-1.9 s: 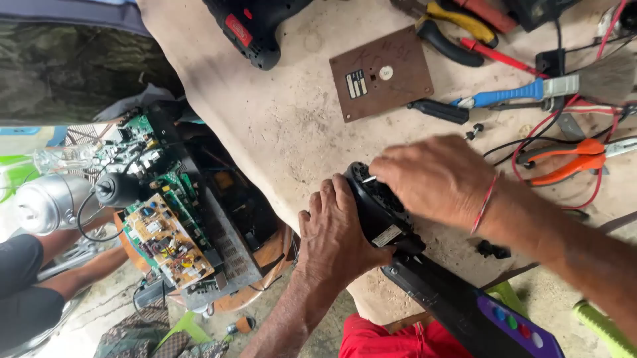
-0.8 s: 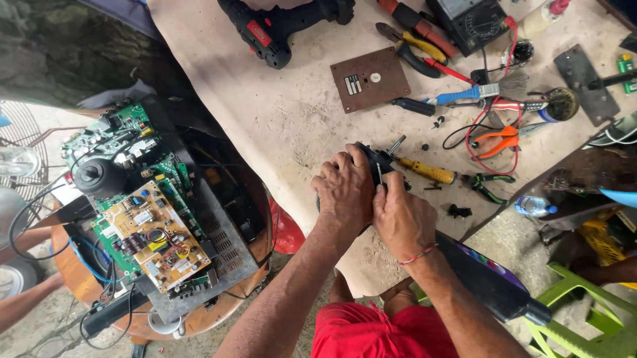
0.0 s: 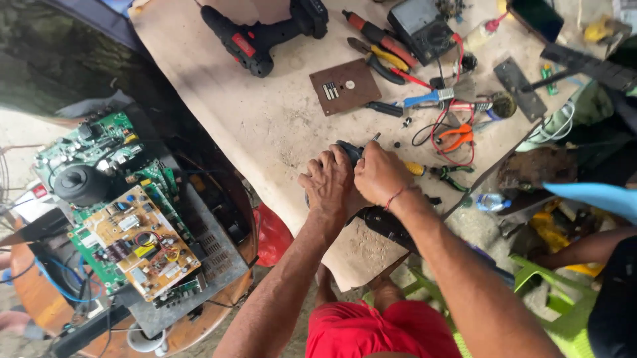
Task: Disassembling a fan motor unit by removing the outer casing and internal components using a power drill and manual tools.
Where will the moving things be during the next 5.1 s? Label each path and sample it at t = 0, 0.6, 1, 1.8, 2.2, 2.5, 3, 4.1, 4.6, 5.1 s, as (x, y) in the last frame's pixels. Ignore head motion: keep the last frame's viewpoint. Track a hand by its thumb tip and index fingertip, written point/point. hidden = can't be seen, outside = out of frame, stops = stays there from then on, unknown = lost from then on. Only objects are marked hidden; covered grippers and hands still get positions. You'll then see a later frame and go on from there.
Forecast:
fan motor on black control column: (378, 219) (376, 217) (388, 212) (380, 213) (367, 211) (367, 203) (367, 173) (383, 203) stops
black plastic motor casing: (340, 179) (338, 177) (360, 175) (356, 179) (328, 218) (336, 214) (475, 242) (281, 120) (275, 134) (282, 122)
brown rectangular plate: (344, 87) (344, 87) (344, 87) (344, 87) (344, 87) (344, 87) (344, 87) (338, 88) (388, 34) outside
small silver metal pin: hidden hidden hidden hidden hidden hidden hidden (341, 42) (356, 34) (301, 27)
left hand: (347, 174)/(329, 149) (363, 169)/(334, 145) (382, 200)/(335, 151) (374, 212)/(329, 150) (342, 250)/(300, 184) (339, 266)/(293, 185) (480, 298)/(401, 197) (266, 128)/(225, 114) (266, 156)/(226, 130) (269, 146)/(231, 126)
right hand: (361, 161)/(367, 160) (358, 162)/(366, 162) (376, 163)/(380, 157) (412, 247)/(411, 213) (402, 251)/(412, 214) (402, 251)/(412, 210) (473, 275)/(446, 228) (341, 81)/(343, 63) (363, 50)/(370, 51) outside

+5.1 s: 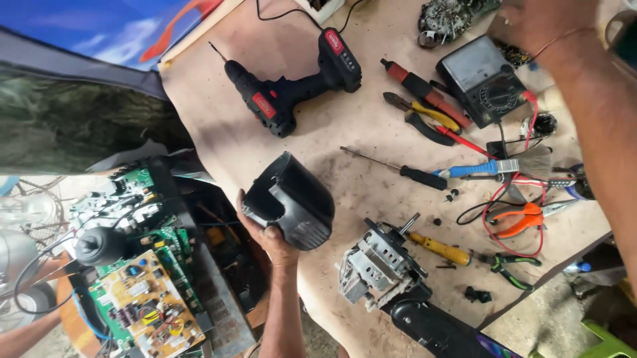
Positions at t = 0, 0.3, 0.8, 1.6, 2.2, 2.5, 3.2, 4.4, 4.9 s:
fan motor on black control column: (408, 298) (408, 298) (408, 298) (408, 298) (408, 298) (404, 304) (406, 287) (403, 283) (406, 291)
black plastic motor casing: (292, 202) (290, 204) (288, 205) (304, 116) (307, 150) (301, 159) (286, 180) (287, 116) (277, 145)
brown rectangular plate: (506, 25) (536, 40) (536, 40) (536, 40) (536, 40) (536, 40) (536, 40) (536, 40) hidden
black and red cordless drill: (289, 92) (287, 96) (344, 58) hidden hidden hidden hidden (355, 94) (355, 94)
small silver metal pin: (328, 86) (299, 78) (364, 30) outside (523, 350) (510, 335) hidden hidden hidden
left hand: (273, 232)/(242, 193) (271, 235)/(244, 197) (270, 236)/(245, 196) (262, 98)/(247, 101) (356, 291)/(333, 244) (352, 311)/(330, 274) (310, 166)/(245, 145) (295, 86)/(255, 85) unknown
right hand: (486, 14)/(509, 22) (318, 100)/(304, 75) (378, 58)/(361, 38) outside outside/(524, 346) outside/(497, 334) outside/(478, 331) outside/(476, 341) outside/(479, 339)

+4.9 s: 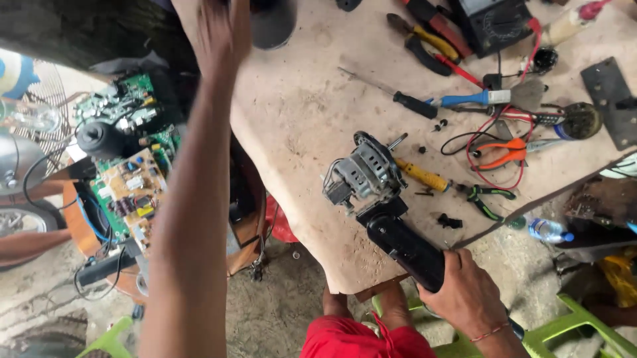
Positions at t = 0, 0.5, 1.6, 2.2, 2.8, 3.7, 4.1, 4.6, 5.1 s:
fan motor on black control column: (383, 214) (353, 166) (336, 180) (347, 199) (343, 202) (349, 205) stops
yellow-handled screwdriver: (424, 176) (424, 176) (456, 186) (429, 190) (419, 186) (405, 185) (402, 195) (414, 196) (422, 201)
right hand: (417, 287)/(445, 261) (357, 255)/(387, 236) (449, 193)/(463, 176) (429, 193)/(448, 176) (427, 186)/(450, 173) (405, 194)/(408, 160) (428, 191)/(443, 190) (436, 183)/(445, 165) (429, 187)/(436, 157)

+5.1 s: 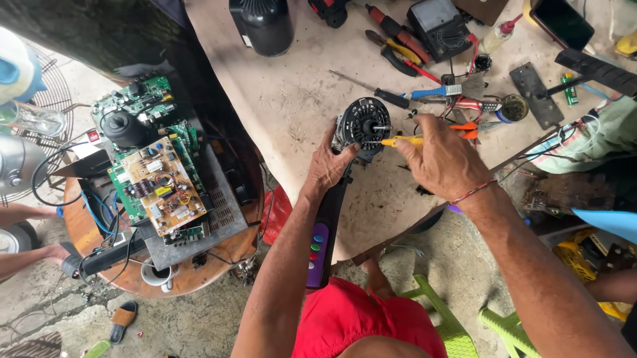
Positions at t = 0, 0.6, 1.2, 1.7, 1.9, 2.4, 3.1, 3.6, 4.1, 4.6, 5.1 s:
fan motor on black control column: (345, 177) (345, 175) (345, 174) (343, 174) (344, 172) (344, 172) (345, 163) (344, 161) (348, 176) (346, 168) (347, 169)
black and red cordless drill: (330, 11) (330, 11) (330, 11) (330, 11) (330, 11) (330, 11) (330, 11) outside (437, 86) (493, 180) (467, 206)
yellow-handled screwdriver: (403, 142) (397, 140) (401, 148) (425, 140) (420, 136) (422, 134) (422, 109) (431, 110) stops
left hand: (360, 142)/(334, 115) (359, 143)/(333, 116) (360, 143)/(334, 115) (357, 141)/(331, 115) (356, 141)/(330, 115) (357, 141)/(331, 116) (355, 135)/(329, 114) (350, 129)/(330, 117) (357, 143)/(331, 118) (366, 135)/(338, 108) (361, 140)/(350, 113)
right hand: (407, 145)/(411, 124) (414, 138)/(407, 117) (400, 152)/(405, 126) (433, 143)/(440, 129) (427, 138)/(436, 125) (429, 135)/(442, 123) (421, 108)/(426, 95) (343, 13)/outside (416, 123)/(417, 113) (467, 197)/(461, 213) (460, 232)/(448, 214)

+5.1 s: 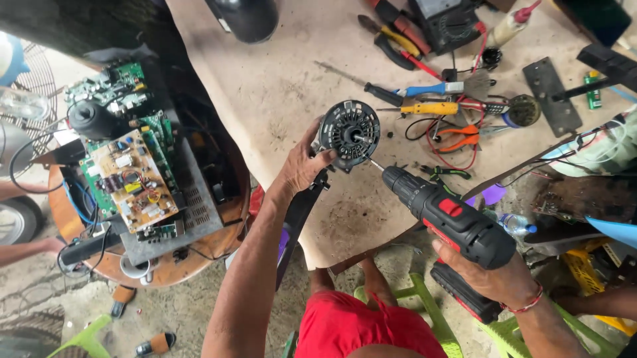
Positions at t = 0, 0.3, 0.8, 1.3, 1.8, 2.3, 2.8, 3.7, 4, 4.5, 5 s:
black and red cordless drill: (453, 227) (451, 213) (446, 212) (463, 189) (463, 187) (482, 180) (463, 152) (457, 157) (458, 157) (461, 150) (466, 158)
right hand: (446, 251)/(433, 232) (448, 242)/(433, 233) (453, 238)/(438, 232) (476, 220)/(457, 213) (478, 205)/(455, 202) (471, 214)/(456, 202) (456, 192)/(441, 183) (454, 200)/(438, 195) (457, 200)/(440, 190) (485, 175)/(453, 174) (484, 189)/(461, 183)

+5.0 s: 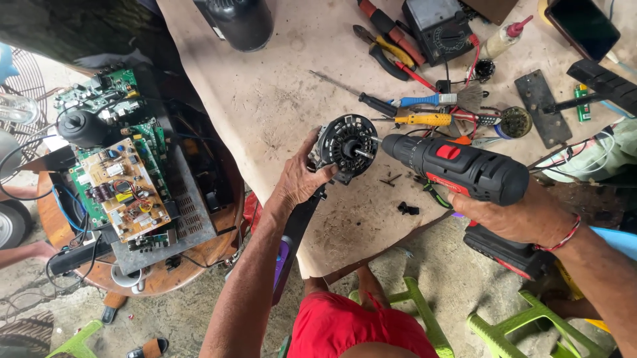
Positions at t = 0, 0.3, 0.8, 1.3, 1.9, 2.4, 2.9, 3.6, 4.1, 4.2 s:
black and red cordless drill: (460, 174) (473, 182) (464, 174) (452, 187) (441, 189) (406, 212) (434, 177) (443, 186) (476, 196) (474, 185)
right hand: (478, 199)/(455, 193) (472, 212)/(454, 205) (462, 205)/(445, 196) (449, 225)/(431, 201) (454, 208)/(430, 209) (425, 237)/(409, 190) (471, 173)/(438, 178) (477, 193)/(444, 193) (471, 221)/(452, 211) (457, 207)/(450, 184)

